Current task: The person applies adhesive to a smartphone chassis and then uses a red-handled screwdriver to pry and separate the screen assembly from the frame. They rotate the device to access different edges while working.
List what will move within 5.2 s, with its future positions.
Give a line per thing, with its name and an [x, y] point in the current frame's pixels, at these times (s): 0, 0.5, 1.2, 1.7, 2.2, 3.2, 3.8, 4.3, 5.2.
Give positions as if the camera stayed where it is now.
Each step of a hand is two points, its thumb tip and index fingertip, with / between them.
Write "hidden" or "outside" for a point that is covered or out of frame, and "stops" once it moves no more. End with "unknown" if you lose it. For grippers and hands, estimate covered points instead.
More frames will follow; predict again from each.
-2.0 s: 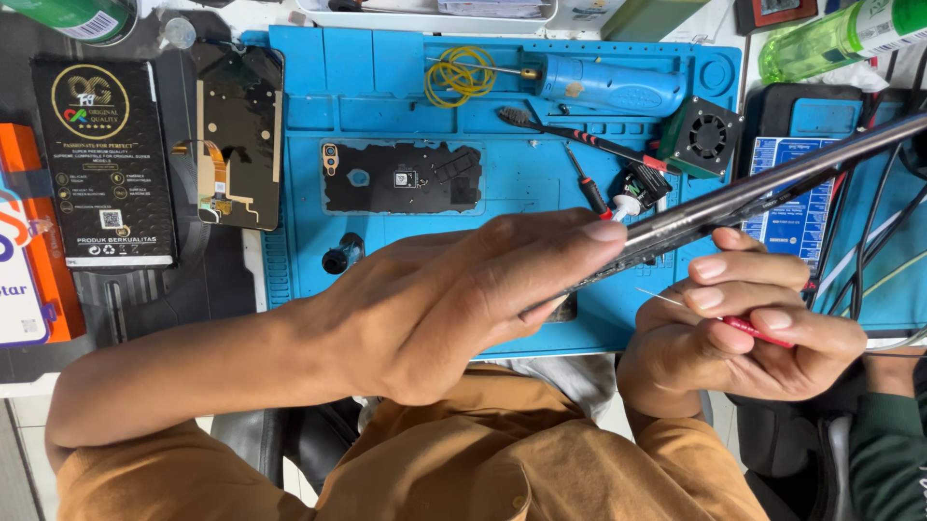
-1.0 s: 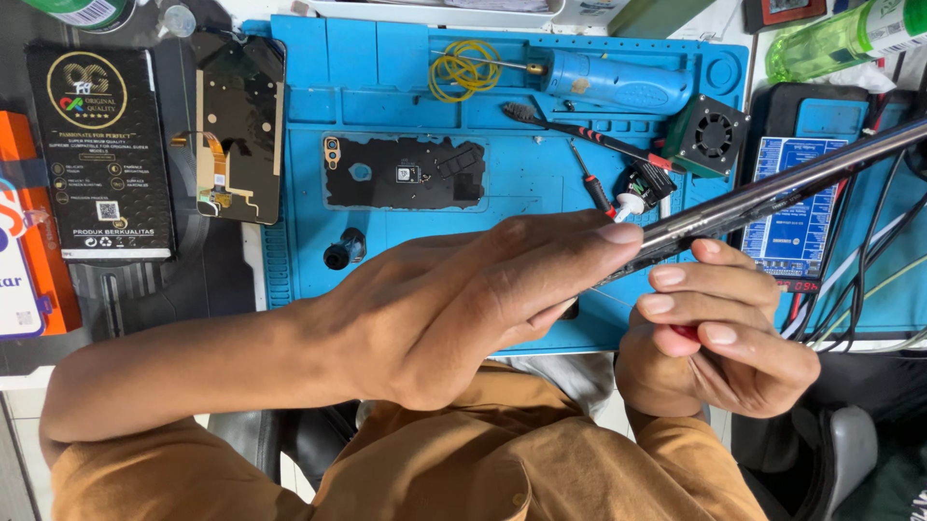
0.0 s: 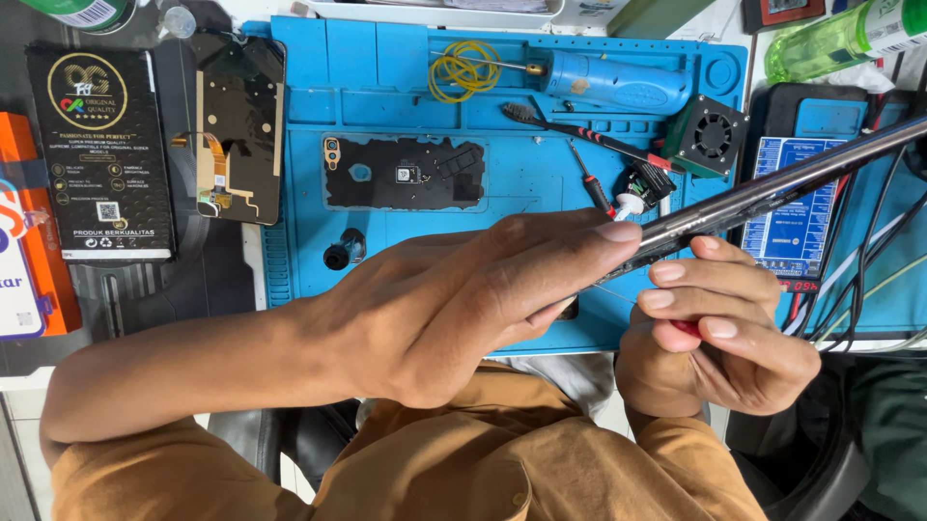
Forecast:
black smartphone chassis: [724, 213] [723, 210] [726, 210] [728, 210] [715, 203] [713, 207] [712, 230] [709, 247] [740, 251]
small red-handled screwdriver: [685, 327] [689, 326] [684, 324] [685, 325] [701, 327] [686, 328] [726, 355] [749, 393] [696, 355]
left hand: [544, 250]/[585, 216] [540, 248]/[581, 216] [554, 283]/[604, 230] [557, 282]/[607, 231] [563, 307]/[590, 207] [555, 298]/[577, 220] [561, 327]/[594, 223] [558, 338]/[569, 208] [564, 328]/[611, 280]
right hand: [666, 326]/[734, 316] [676, 328]/[738, 313] [665, 324]/[733, 311] [665, 323]/[733, 314] [687, 330]/[746, 318] [666, 329]/[733, 314] [702, 348]/[765, 339] [761, 384]/[775, 385] [663, 367]/[728, 358]

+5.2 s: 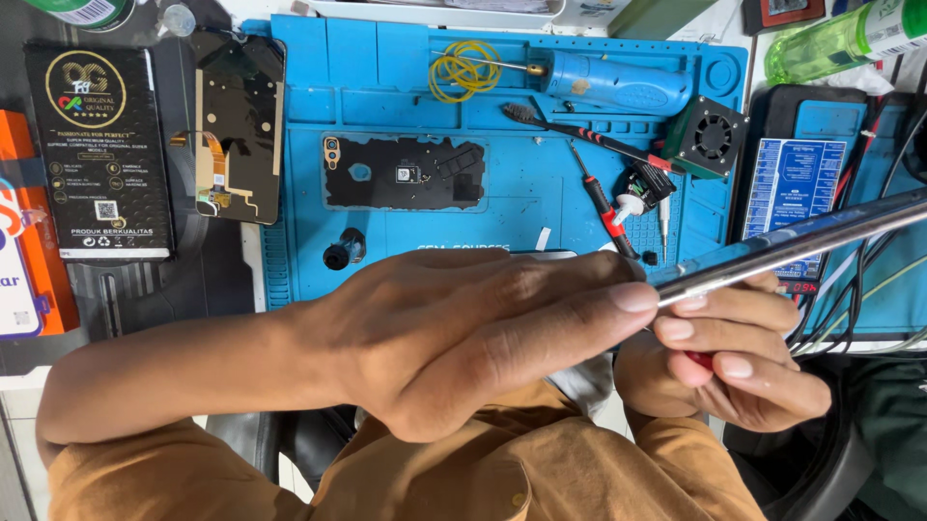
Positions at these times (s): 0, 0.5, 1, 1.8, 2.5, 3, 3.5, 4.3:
small red-handled screwdriver: [700, 357] [688, 350] [683, 347] [688, 346] [688, 345] [683, 346] [771, 372] [780, 345]
left hand: [571, 332]/[621, 286] [566, 334]/[616, 286] [566, 327]/[617, 286] [569, 340]/[621, 283] [564, 320]/[616, 277] [567, 325]/[617, 276] [566, 310]/[609, 269] [558, 351]/[615, 344]
right hand: [666, 369]/[732, 361] [662, 357]/[729, 353] [649, 353]/[719, 352] [666, 351]/[733, 348] [646, 352]/[718, 347] [660, 359]/[727, 348] [795, 397]/[800, 366] [797, 382]/[808, 343]

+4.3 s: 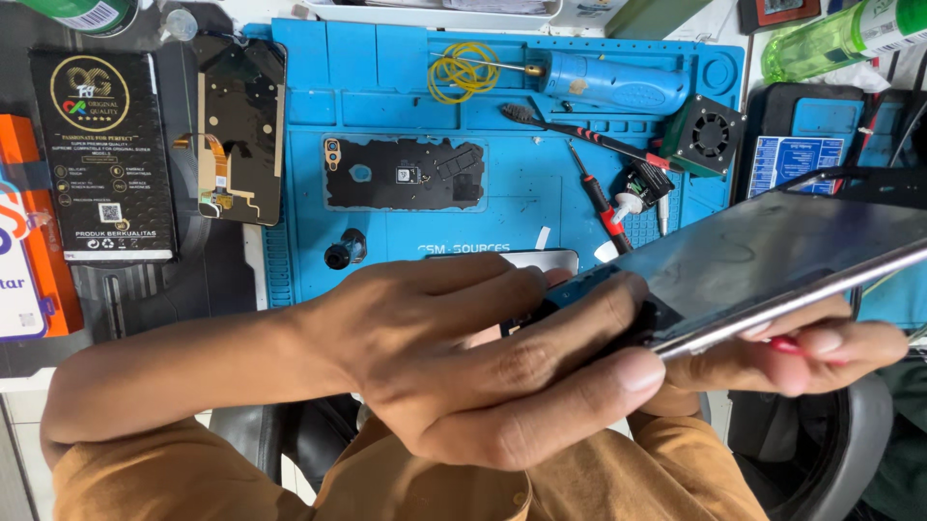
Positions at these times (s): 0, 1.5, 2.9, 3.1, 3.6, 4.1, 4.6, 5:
black smartphone chassis: [753, 268] [693, 290] [559, 326] [617, 251] [636, 297] [620, 287] [596, 273] [594, 271]
small red-handled screwdriver: [784, 344] [829, 277] [768, 318] [833, 343] [814, 471] [717, 447] [676, 393] [662, 384]
left hand: [558, 356]/[614, 350] outside/[587, 242] [603, 516]/[632, 378] [571, 491]/[643, 328] [507, 248]/[553, 363] [501, 238]/[522, 351] [500, 217]/[542, 301] [506, 212]/[554, 284]
right hand: [802, 382]/[812, 343] [828, 268]/[850, 267] [745, 303]/[851, 281] [803, 348]/[881, 318] [808, 451]/[904, 468] [686, 415]/[765, 433] [637, 342]/[726, 369] [618, 360]/[709, 362]

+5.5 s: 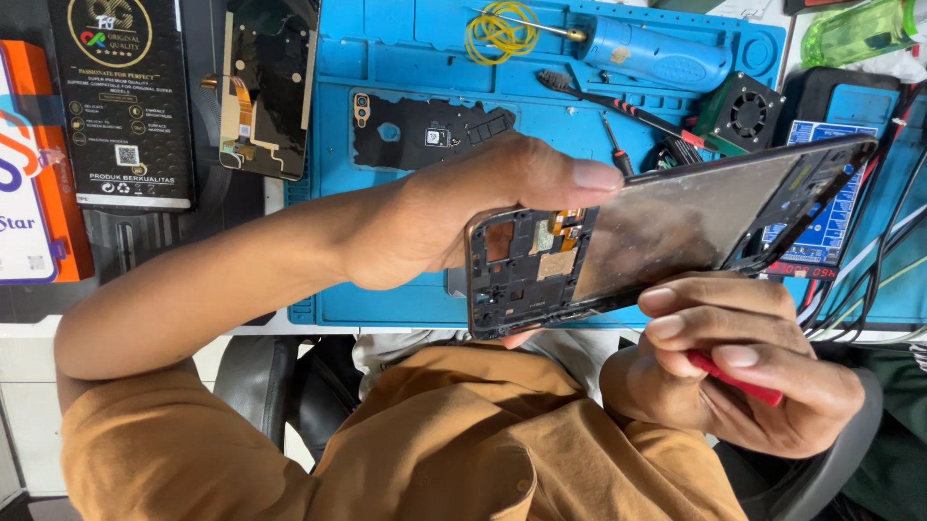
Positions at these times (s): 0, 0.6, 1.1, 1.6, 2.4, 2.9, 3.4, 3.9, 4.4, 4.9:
small red-handled screwdriver: [698, 360] [693, 354] [691, 356] [691, 352] [696, 350] [691, 349] [700, 351] [677, 363] [673, 358] [668, 355]
left hand: [582, 172]/[571, 267] [573, 167]/[566, 265] [562, 166]/[610, 230] [564, 164]/[580, 256] [561, 161]/[604, 201] [553, 158]/[612, 184] [562, 160]/[577, 237] [567, 176]/[552, 257] [578, 185]/[498, 263] [567, 177]/[593, 252]
right hand: [649, 356]/[735, 340] [651, 355]/[726, 330] [648, 362]/[714, 329] [655, 360]/[720, 327] [661, 359]/[727, 327] [650, 356]/[716, 326] [658, 360]/[737, 331] [639, 360]/[732, 347] [630, 357]/[715, 344] [629, 355]/[712, 339]

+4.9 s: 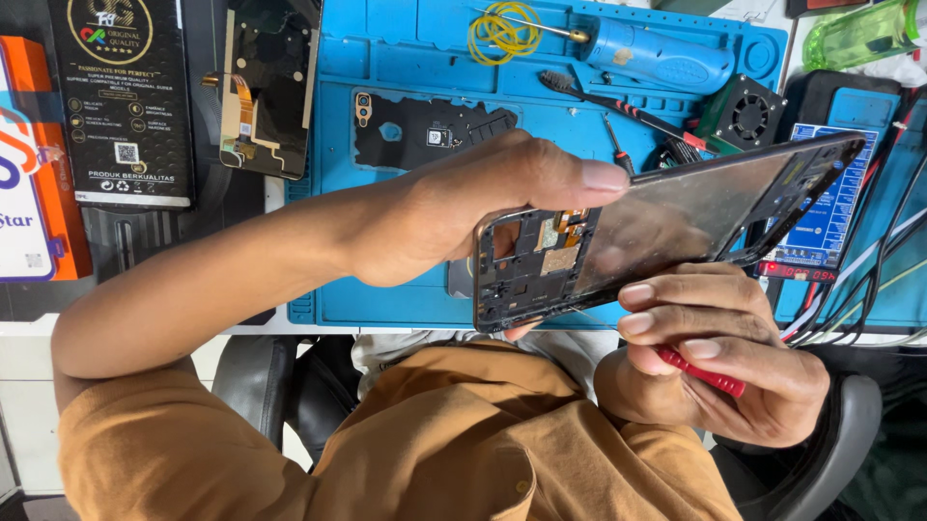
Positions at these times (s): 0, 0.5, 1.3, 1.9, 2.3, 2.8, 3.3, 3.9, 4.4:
black smartphone chassis: [665, 226] [663, 221] [660, 216] [674, 205] [696, 253] [725, 289] [723, 302] [727, 289] [711, 250]
small red-handled screwdriver: [668, 355] [665, 353] [763, 368] [909, 385] [883, 379] [847, 393] [849, 371] [818, 364] [686, 355]
left hand: [570, 176]/[594, 252] [571, 164]/[623, 221] [591, 161]/[554, 266] [603, 176]/[544, 271] [608, 273]/[621, 279] [602, 344]/[622, 308] [609, 385]/[617, 313] [612, 395]/[609, 295] [636, 369]/[611, 285]
right hand: [628, 355]/[712, 339] [619, 359]/[700, 336] [734, 354]/[811, 351] [883, 412]/[901, 357] [866, 403]/[904, 357] [838, 410]/[854, 367] [820, 381]/[881, 351] [797, 365]/[842, 348] [651, 281]/[730, 334]

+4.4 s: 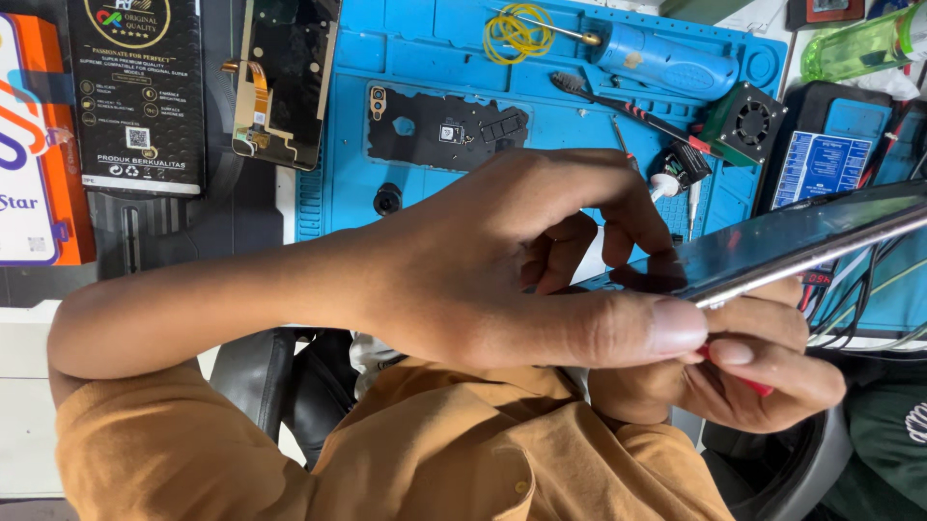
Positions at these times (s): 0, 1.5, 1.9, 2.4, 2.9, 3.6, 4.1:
black smartphone chassis: [768, 249] [762, 244] [584, 11] outside outside [776, 166] [760, 206]
small red-handled screwdriver: [710, 355] [699, 344] [528, 229] [459, 180] [469, 175] [822, 300] [749, 331]
left hand: [716, 362]/[645, 283] [717, 317]/[644, 279] outside/[561, 68] outside/[545, 38] outside/[546, 38] [772, 151]/[633, 246] [732, 221]/[635, 282]
right hand: [678, 281]/[751, 336] [656, 310]/[736, 337] [504, 223]/[541, 210] [439, 173]/[460, 169] [451, 173]/[474, 162] [779, 279]/[856, 283] [712, 316]/[798, 317]

